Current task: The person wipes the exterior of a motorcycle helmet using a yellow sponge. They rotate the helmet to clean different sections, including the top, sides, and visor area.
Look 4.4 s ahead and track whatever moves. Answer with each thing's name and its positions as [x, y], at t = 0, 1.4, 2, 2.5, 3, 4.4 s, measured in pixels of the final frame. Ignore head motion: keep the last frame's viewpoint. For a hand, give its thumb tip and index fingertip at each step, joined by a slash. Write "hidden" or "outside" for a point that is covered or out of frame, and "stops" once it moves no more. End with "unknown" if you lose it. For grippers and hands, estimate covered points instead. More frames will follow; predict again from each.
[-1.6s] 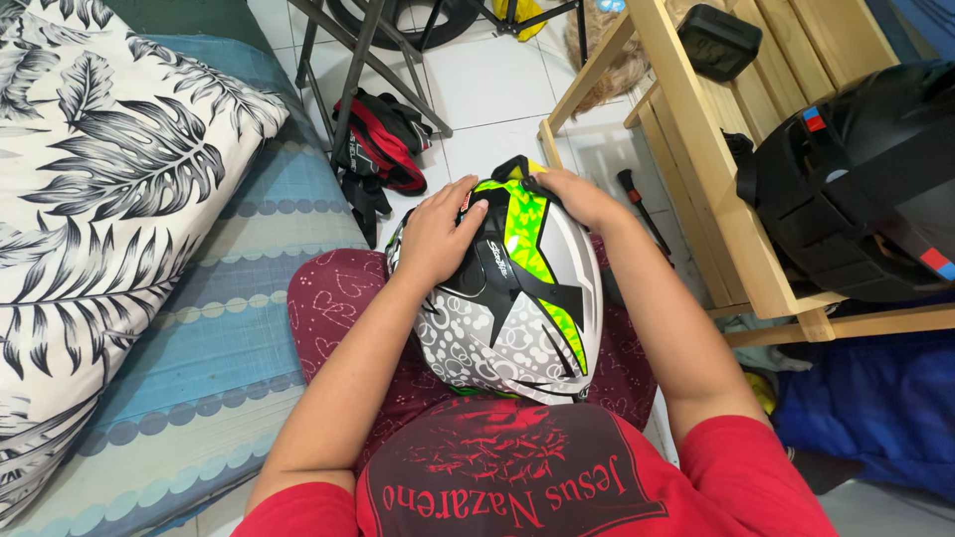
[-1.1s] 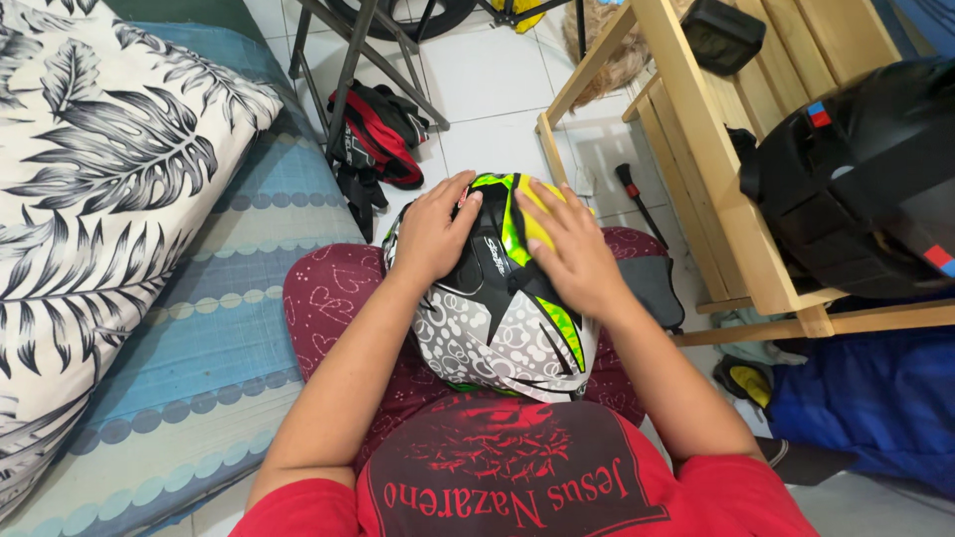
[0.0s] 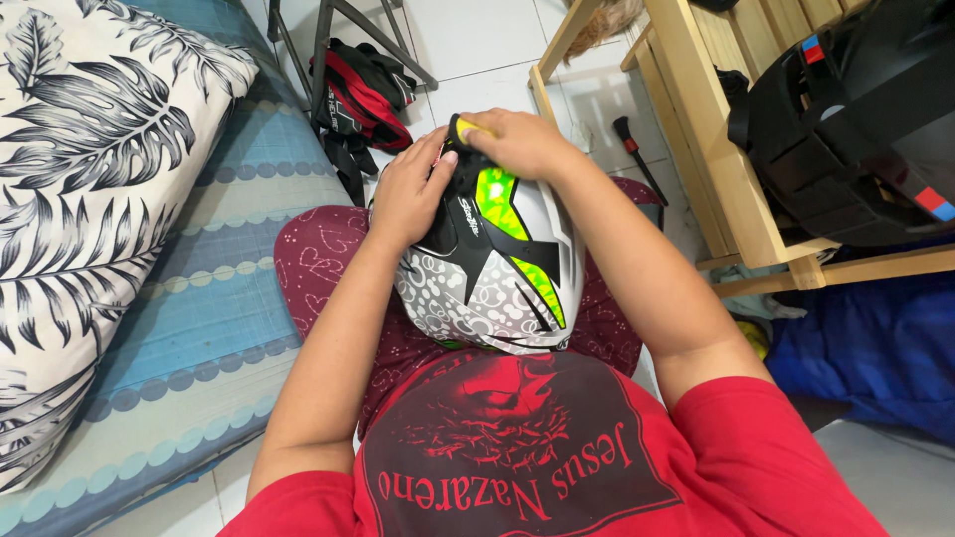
yellow sponge cloth with dark edge: [477, 134] [473, 127] [516, 127] [497, 167] [477, 129] [531, 136]
right hand: [468, 136]/[465, 118] [465, 132]/[466, 116] [525, 131]/[503, 114] [476, 203]/[459, 149] [466, 133]/[461, 106] [539, 134]/[520, 113]

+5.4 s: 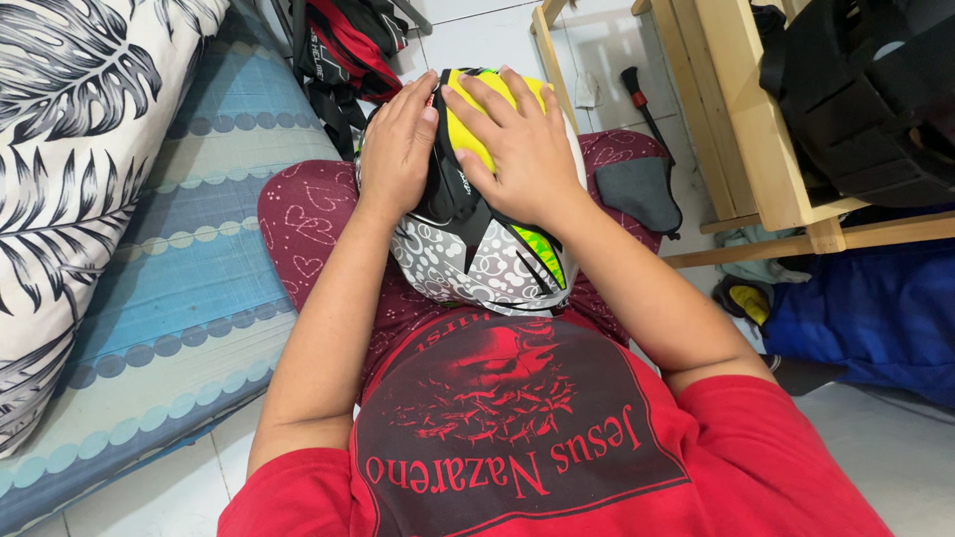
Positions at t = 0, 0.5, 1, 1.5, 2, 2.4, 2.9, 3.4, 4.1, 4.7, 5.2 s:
yellow sponge cloth with dark edge: [489, 118] [485, 115] [492, 68] [542, 91] [564, 147] [530, 155] [550, 121] [561, 231] [485, 237] [524, 265] [572, 262]
right hand: [462, 155]/[449, 90] [469, 152]/[445, 90] [491, 71]/[471, 61] [549, 87]/[523, 72] [560, 174]/[565, 110] [514, 189]/[503, 123] [556, 136]/[547, 83] [553, 265]/[557, 204] [481, 291]/[441, 257] [523, 308]/[486, 301] [571, 281]/[581, 229]

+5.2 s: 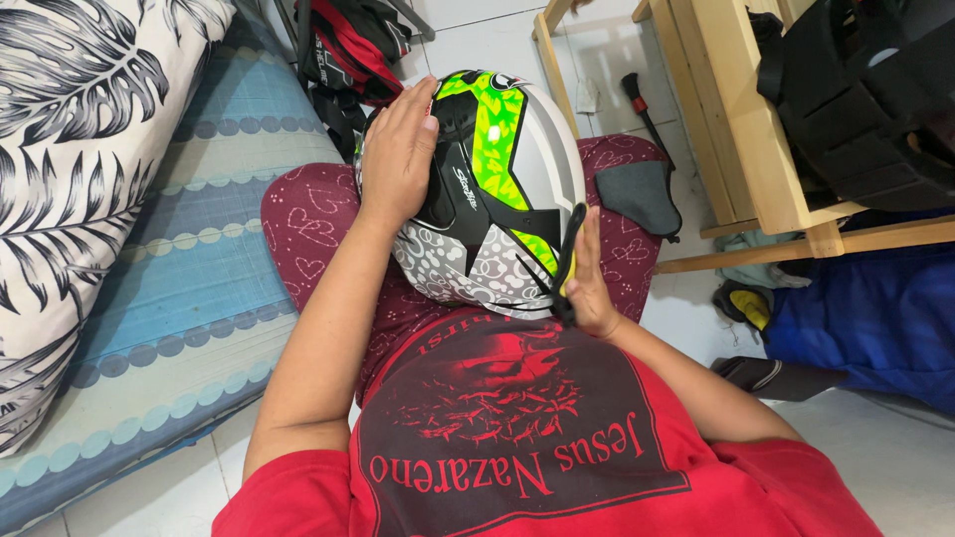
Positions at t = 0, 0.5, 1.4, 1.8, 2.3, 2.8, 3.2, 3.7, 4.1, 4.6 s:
yellow sponge cloth with dark edge: [570, 261] [587, 169] [471, 100] [477, 114] [464, 77] [512, 74] [565, 113] [565, 122] [502, 78] [490, 115]
left hand: [431, 120]/[429, 80] [429, 121]/[427, 79] [428, 126]/[428, 85] [430, 121]/[407, 68] [436, 120]/[427, 81] stops
right hand: [569, 280]/[579, 228] [595, 168]/[576, 150] [477, 112]/[450, 75] [441, 149]/[433, 82] [457, 79]/[458, 63] [511, 65]/[506, 88] [561, 100]/[539, 112] [566, 106]/[542, 112] [513, 85]/[489, 64] [479, 152]/[450, 106]

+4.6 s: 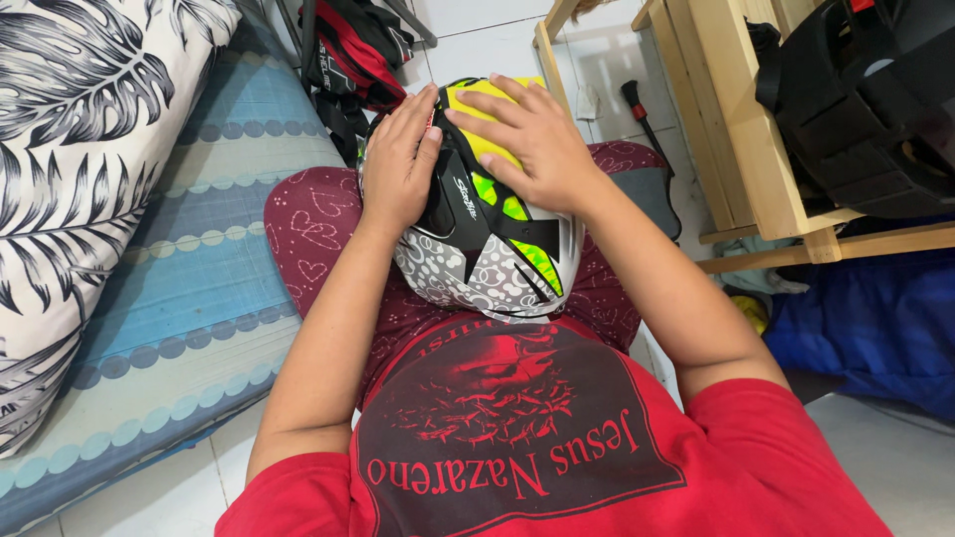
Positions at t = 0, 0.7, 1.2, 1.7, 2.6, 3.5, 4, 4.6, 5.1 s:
yellow sponge cloth with dark edge: [492, 122] [553, 154] [559, 209] [520, 212] [569, 226] [504, 110] [468, 102] [502, 78] [560, 115]
right hand: [481, 159]/[453, 114] [551, 177]/[555, 114] [549, 246]/[553, 186] [490, 256]/[474, 199] [562, 257]/[584, 192] [496, 133]/[484, 76] [456, 115]/[445, 69] [509, 73]/[499, 89] [572, 120]/[549, 97]

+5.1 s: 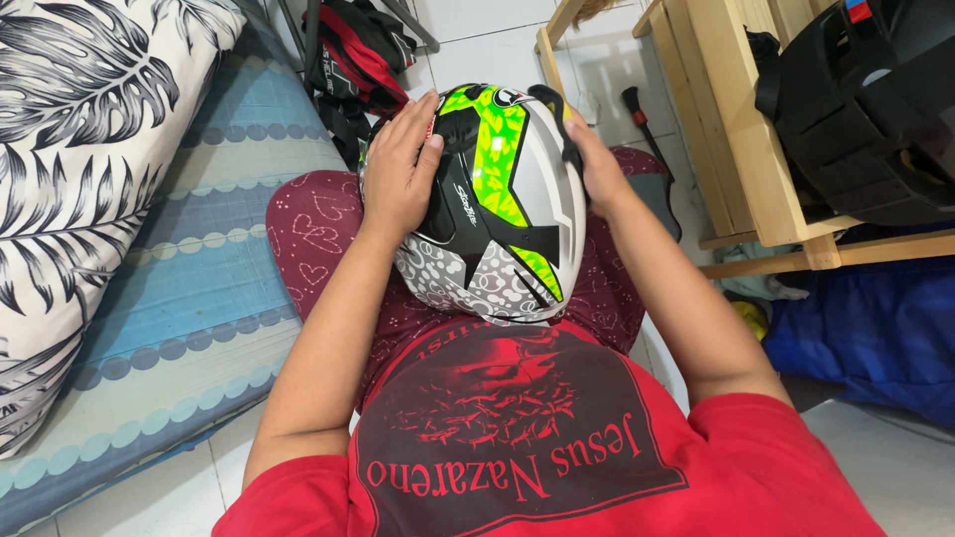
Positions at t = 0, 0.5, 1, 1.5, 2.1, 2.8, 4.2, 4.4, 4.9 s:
yellow sponge cloth with dark edge: [558, 119] [557, 184] [544, 143] [580, 209] [498, 221] [463, 260] [586, 184] [571, 139] [483, 86]
right hand: [570, 125]/[547, 101] [550, 211]/[564, 147] [546, 160]/[540, 101] [577, 233]/[587, 174] [472, 276]/[446, 224] [461, 314]/[419, 284] [593, 184]/[575, 160] [577, 133]/[549, 141] [490, 83]/[480, 86]

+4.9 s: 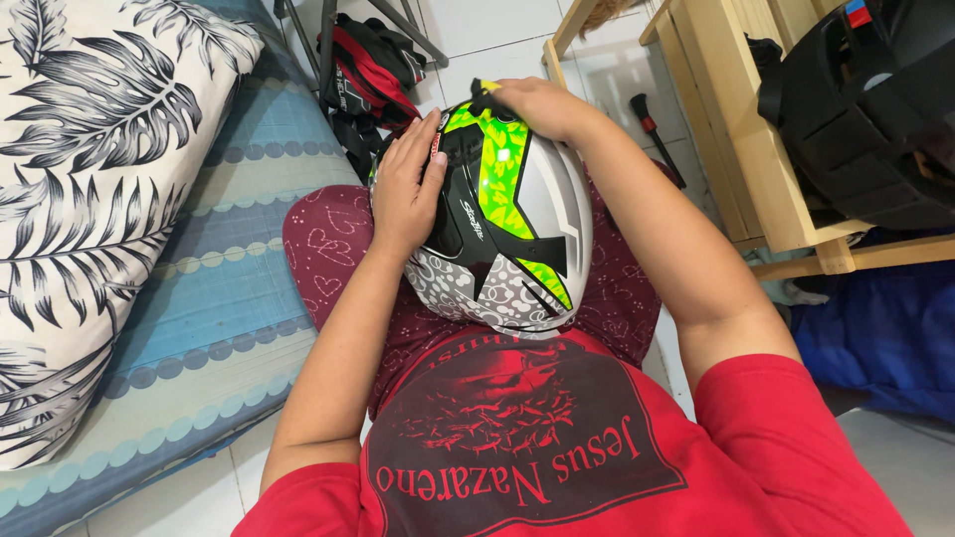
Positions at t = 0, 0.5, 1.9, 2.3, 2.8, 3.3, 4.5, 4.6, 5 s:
yellow sponge cloth with dark edge: [489, 97] [486, 134] [453, 153] [445, 150] [437, 120] [412, 148] [432, 192] [436, 214] [437, 221]
left hand: [442, 155]/[435, 112] [380, 159]/[390, 135] [365, 151]/[387, 134] [485, 186]/[479, 129] [430, 120]/[445, 108] [434, 187]/[433, 129] [473, 242]/[473, 190] [478, 266]/[475, 214] [483, 276]/[469, 216]
right hand: [495, 94]/[486, 97] [471, 168]/[440, 123] [520, 70]/[505, 77] [520, 103]/[500, 99] stops

